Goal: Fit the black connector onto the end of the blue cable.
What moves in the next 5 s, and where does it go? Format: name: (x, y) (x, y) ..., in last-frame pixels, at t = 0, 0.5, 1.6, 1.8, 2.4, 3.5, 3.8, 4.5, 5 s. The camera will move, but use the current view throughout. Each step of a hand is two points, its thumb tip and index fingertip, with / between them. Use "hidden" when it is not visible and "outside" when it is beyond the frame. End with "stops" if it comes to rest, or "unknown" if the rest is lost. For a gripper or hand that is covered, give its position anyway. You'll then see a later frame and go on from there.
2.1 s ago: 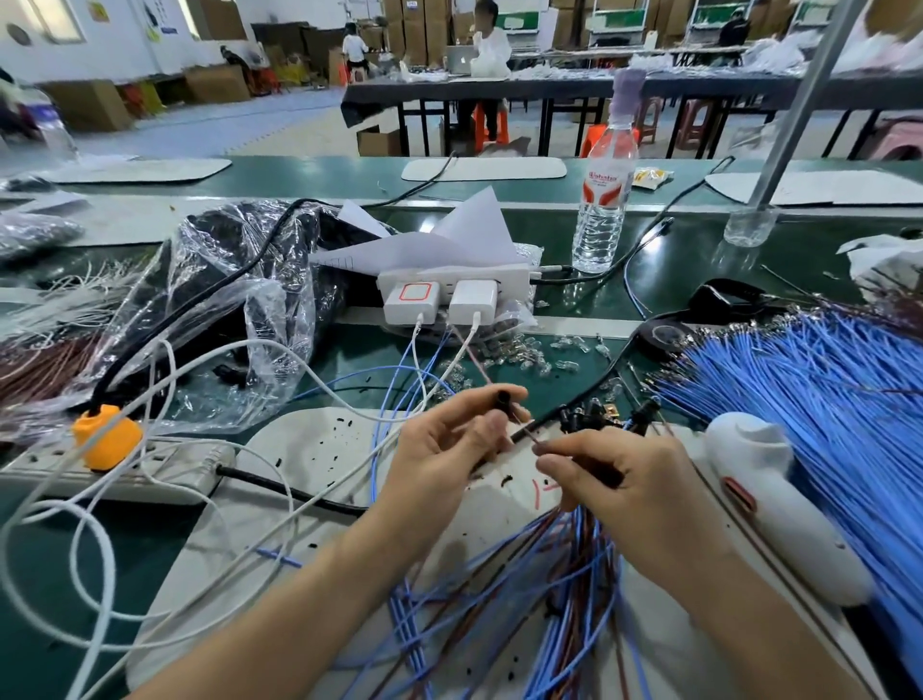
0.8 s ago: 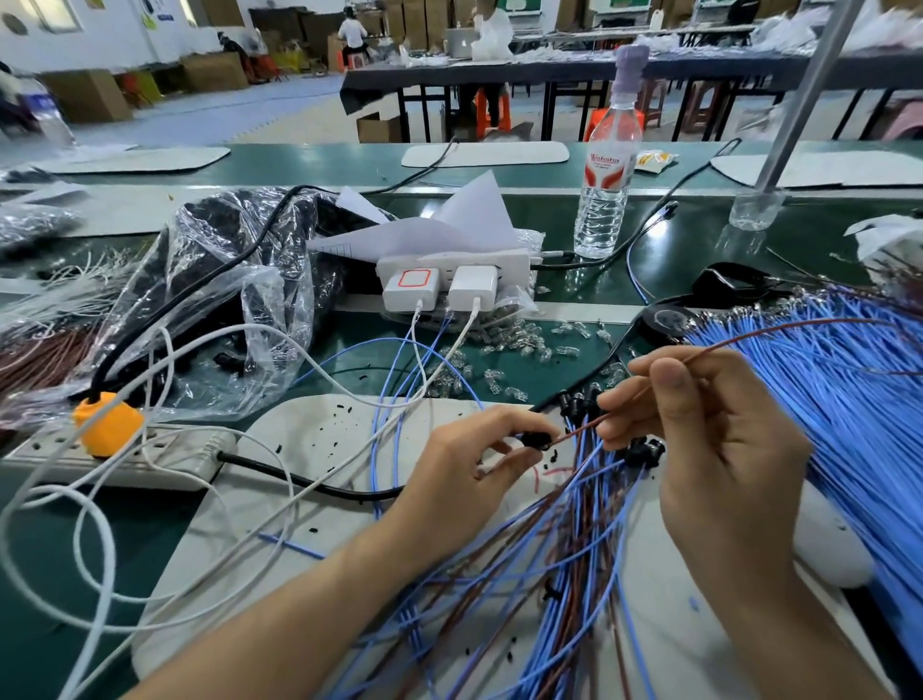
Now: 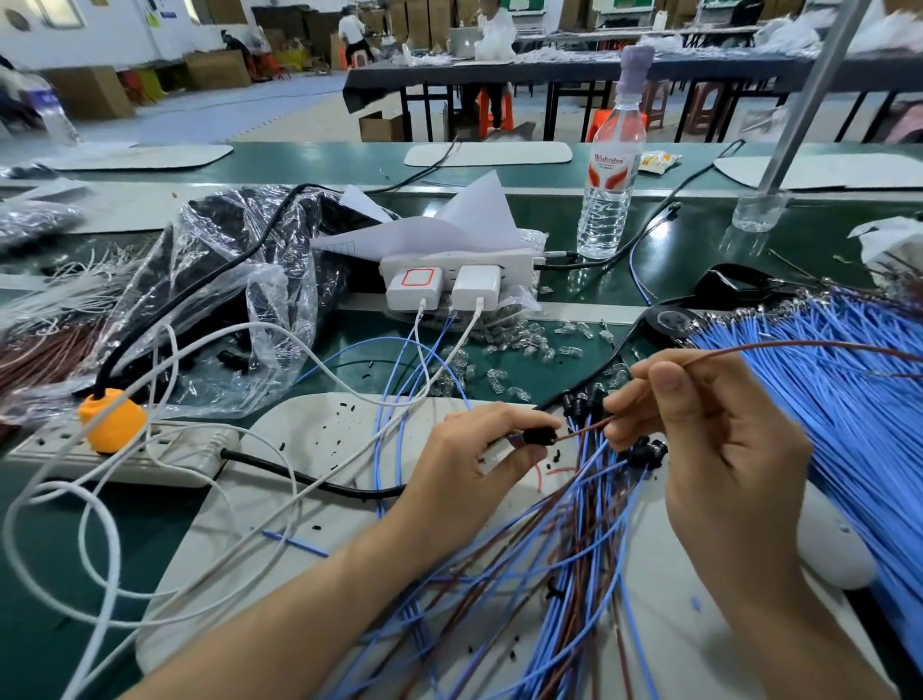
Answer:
small black connector: (539, 434) (533, 435) (506, 394) (494, 385) (541, 440) stops
brown wire: (728, 349) (678, 413) (519, 514) (525, 530) (521, 559) (527, 561) (527, 557) (526, 567) (518, 557)
blue wire: (397, 339) (396, 346) (388, 363) (378, 363) (400, 358) (407, 354) (402, 354) stops
left hand: (536, 444)/(557, 414) (549, 444)/(556, 417) (519, 414)/(528, 390) (506, 403)/(517, 378) (552, 447)/(560, 416) (556, 449)/(558, 421) (552, 443)/(552, 414) stops
right hand: (671, 359)/(637, 373) (539, 425)/(531, 393) (514, 456)/(517, 471) (504, 486)/(517, 508) (537, 459)/(527, 452) (536, 455)/(532, 442) (534, 446)/(531, 448) (539, 453)/(537, 455) (528, 442)/(514, 432)

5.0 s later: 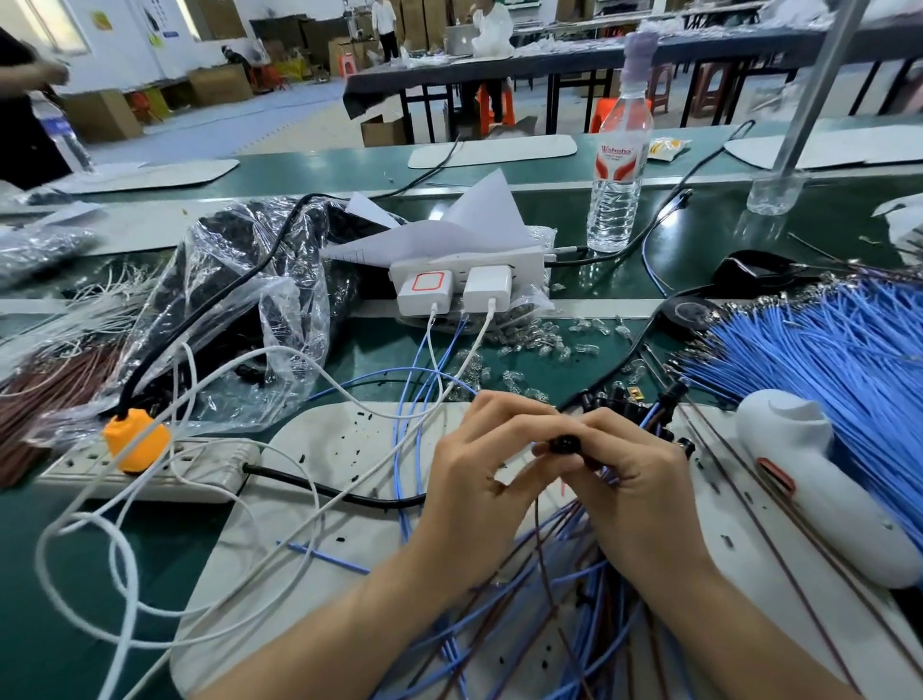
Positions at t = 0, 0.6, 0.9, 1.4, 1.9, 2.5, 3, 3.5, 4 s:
small black connector: (564, 445) (506, 393) (493, 385) (494, 382) (515, 396) (525, 414) (533, 425) (547, 427) (547, 438)
brown wire: (542, 566) (531, 514) (524, 506) (519, 497) (535, 519) (524, 518) (483, 542) (485, 553) (481, 564)
blue wire: (411, 368) (373, 357) (362, 355) (365, 352) (389, 344) (398, 341) (389, 354) (391, 363) (393, 367)
tiny clear bulb: hidden hidden hidden hidden (561, 381) (540, 409) (550, 419) (561, 417) (557, 432)
left hand: (575, 444)/(576, 415) (529, 396)/(522, 388) (510, 387)/(505, 373) (509, 387)/(505, 369) (519, 407)/(526, 382) (534, 429)/(541, 403) (548, 441)/(551, 407) (552, 435)/(562, 431) (556, 448)/(565, 439)
right hand: (546, 447)/(532, 437) (587, 418)/(564, 390) (528, 344)/(524, 324) (523, 329)/(513, 319) (577, 387)/(555, 377) (549, 407)/(538, 396) (550, 414)/(544, 410) (562, 413)/(560, 418) (557, 427)/(560, 436)

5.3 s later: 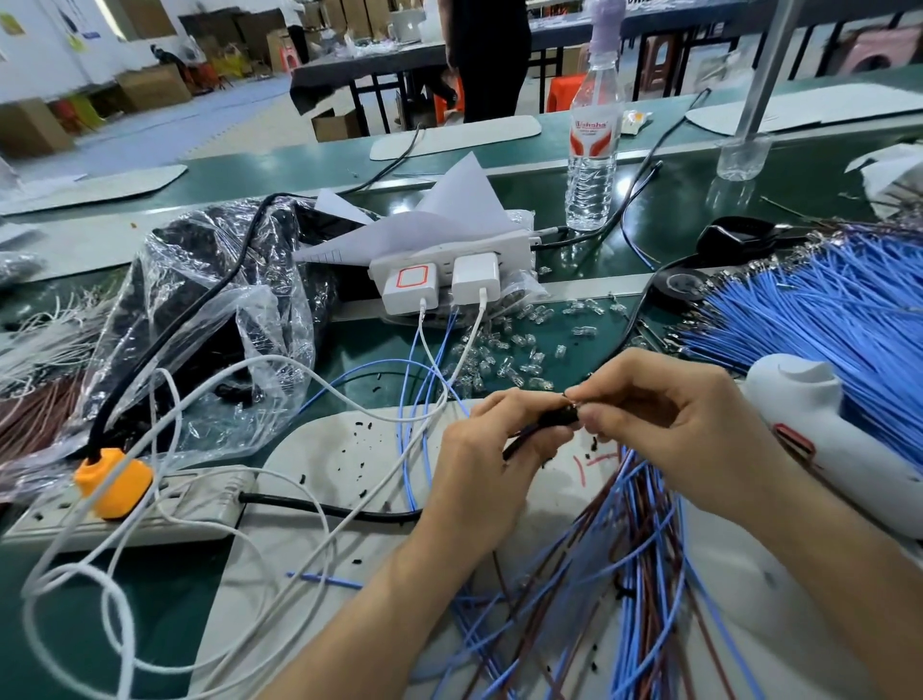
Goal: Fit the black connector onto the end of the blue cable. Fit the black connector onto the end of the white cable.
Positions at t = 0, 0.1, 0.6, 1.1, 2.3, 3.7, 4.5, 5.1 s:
small black connector: (557, 416) (558, 421) (565, 419) (557, 438) (781, 282) hidden hidden hidden
brown wire: (499, 570) (495, 575) (498, 580) (523, 573) (605, 404) hidden hidden hidden
blue wire: (392, 361) (392, 364) (389, 372) (390, 375) (623, 392) hidden hidden hidden
blue wire: hidden hidden hidden hidden hidden hidden (773, 327) (785, 348)
looped white charging cable: (111, 586) (111, 586) (111, 586) (111, 586) (111, 586) outside (73, 587) (41, 584)
left hand: (560, 429)/(569, 400) (567, 434)/(576, 409) (577, 437)/(576, 428) (586, 443)/(560, 436) (579, 432)/(589, 399) (500, 277)/(514, 267) (239, 390)/(242, 388) (275, 398)/(256, 403)
right hand: (572, 415)/(571, 400) (580, 421)/(570, 402) (587, 423)/(571, 411) (575, 443)/(545, 420) (755, 278)/(760, 253) (585, 376)/(579, 327) (718, 309)/(732, 295) (747, 289)/(728, 337)

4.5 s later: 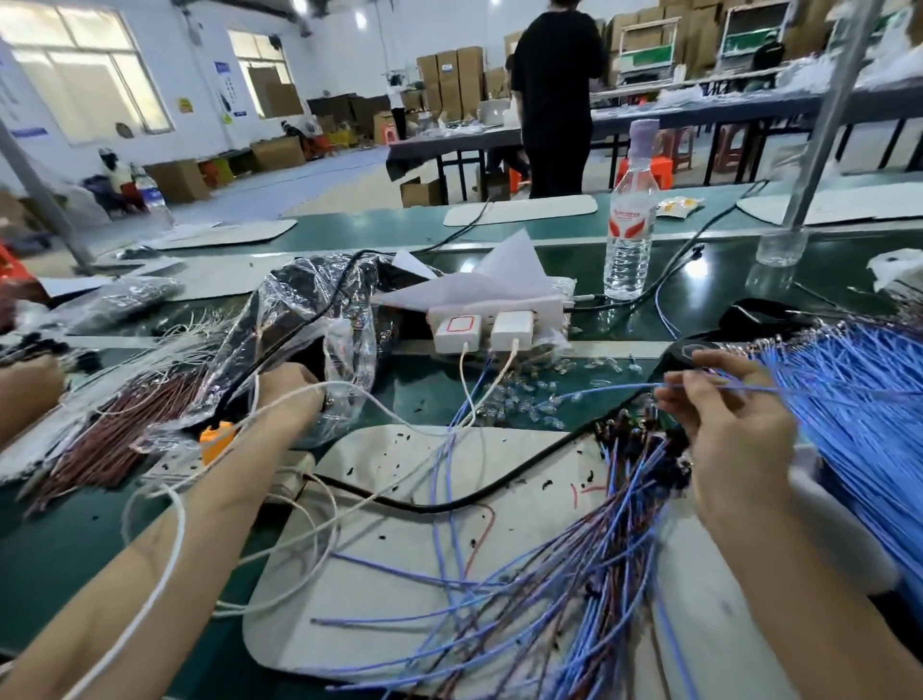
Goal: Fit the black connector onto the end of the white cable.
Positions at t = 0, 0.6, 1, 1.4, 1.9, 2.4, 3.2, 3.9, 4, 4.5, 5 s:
small black connector: hidden hidden hidden (544, 426) (547, 412) (543, 411) (551, 421) (554, 426) (558, 426) (593, 417) (610, 403)
blue wire: (736, 387) (742, 404) (731, 400) (698, 396) (679, 387) (671, 418) (672, 460) (690, 468) (691, 469) (670, 438) (534, 383)
looped white charging cable: (180, 520) (172, 502) (341, 521) (520, 538) (481, 515) (458, 488) (494, 539) (530, 576) (527, 575) (475, 534) (428, 427)
left hand: (314, 395)/(315, 395) (340, 403)/(326, 405) (521, 383)/(540, 373) (559, 433)/(559, 417) (541, 419)/(552, 397) (545, 423)/(552, 396) (548, 429)/(563, 394) (550, 431)/(565, 400) (553, 434)/(565, 399) (538, 410)/(543, 405) (537, 393)/(524, 334)
right hand: (695, 369)/(700, 357) (714, 354)/(697, 391) (647, 370)/(658, 397) (629, 390)/(630, 381) (645, 374)/(629, 357) (628, 386)/(603, 365) (591, 407)/(572, 388) (591, 407)/(575, 385) (584, 414)/(568, 393) (587, 420)/(592, 405) (606, 400)/(606, 386)

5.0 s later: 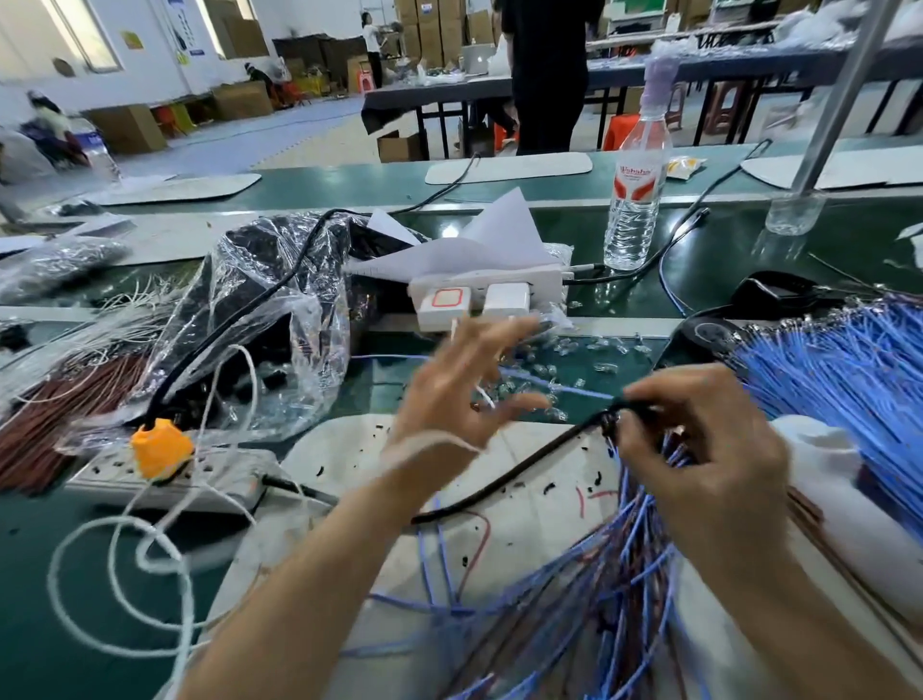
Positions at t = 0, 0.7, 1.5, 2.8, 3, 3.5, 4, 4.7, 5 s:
small black connector: (635, 408) (588, 429) (586, 434) (548, 405) (541, 397) (534, 389) (570, 429) stops
blue wire: (541, 381) (463, 392) (458, 391) (438, 370) (429, 367) (421, 353) (440, 361) (433, 382) (430, 379)
brown wire: hidden hidden hidden outside (831, 359) (625, 305) (697, 300) (611, 336) (646, 350)
looped white charging cable: (411, 447) (609, 611) (621, 624) (584, 639) (579, 628) (517, 603) (614, 646) (594, 643) (604, 652)
left hand: (541, 390)/(527, 320) (573, 424)/(575, 416) (558, 430)/(570, 425) (562, 414)/(566, 389) (560, 407)/(544, 331) (547, 397)/(529, 346) (573, 439)/(582, 413) stops
right hand: (630, 405)/(629, 387) (574, 438)/(590, 415) (580, 447)/(585, 424) (782, 342)/(788, 343) (590, 409)/(600, 386) (713, 362)/(712, 357) (676, 371)/(656, 377) (596, 403)/(581, 406) (590, 417)/(585, 407)

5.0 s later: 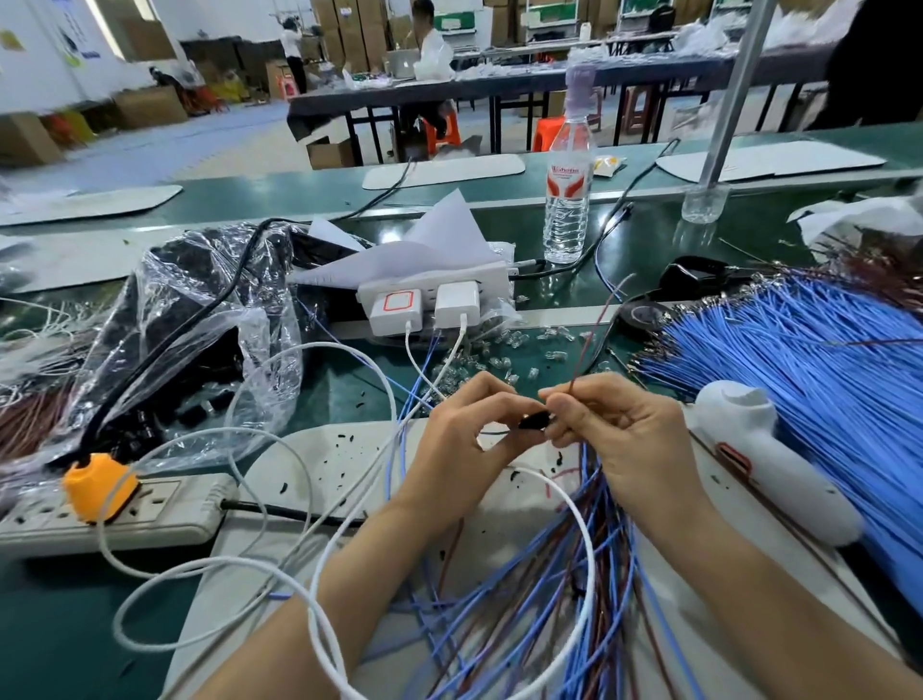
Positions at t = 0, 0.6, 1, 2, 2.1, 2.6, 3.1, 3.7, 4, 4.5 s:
small black connector: (535, 420) (517, 397) (410, 355) (548, 411) (550, 415) (555, 420) (557, 425) (561, 435) stops
blue wire: (392, 381) (392, 379) (361, 373) (403, 373) (403, 376) (397, 375) (404, 381) (403, 383) (407, 386) (410, 388)
brown wire: (594, 332) (560, 325) (498, 511) (327, 520) (320, 525) (314, 538) (311, 553) stops
looped white charging cable: (583, 618) (547, 613) (437, 592) (587, 595) (575, 604) (584, 615) stops
left hand: (537, 426)/(539, 398) (524, 409)/(524, 389) (408, 353)/(427, 341) (548, 426)/(560, 384) (550, 427)/(556, 375) (552, 430)/(560, 399) (554, 431)/(562, 406) (561, 444)/(565, 410) stops
right hand: (550, 400)/(545, 391) (524, 425)/(526, 415) (552, 612)/(541, 609) (530, 429)/(547, 440) (533, 433)/(547, 440) (541, 441)/(542, 429) (541, 440)/(553, 438) (551, 451)/(553, 443) (544, 446)/(548, 444) (548, 448)/(558, 451)

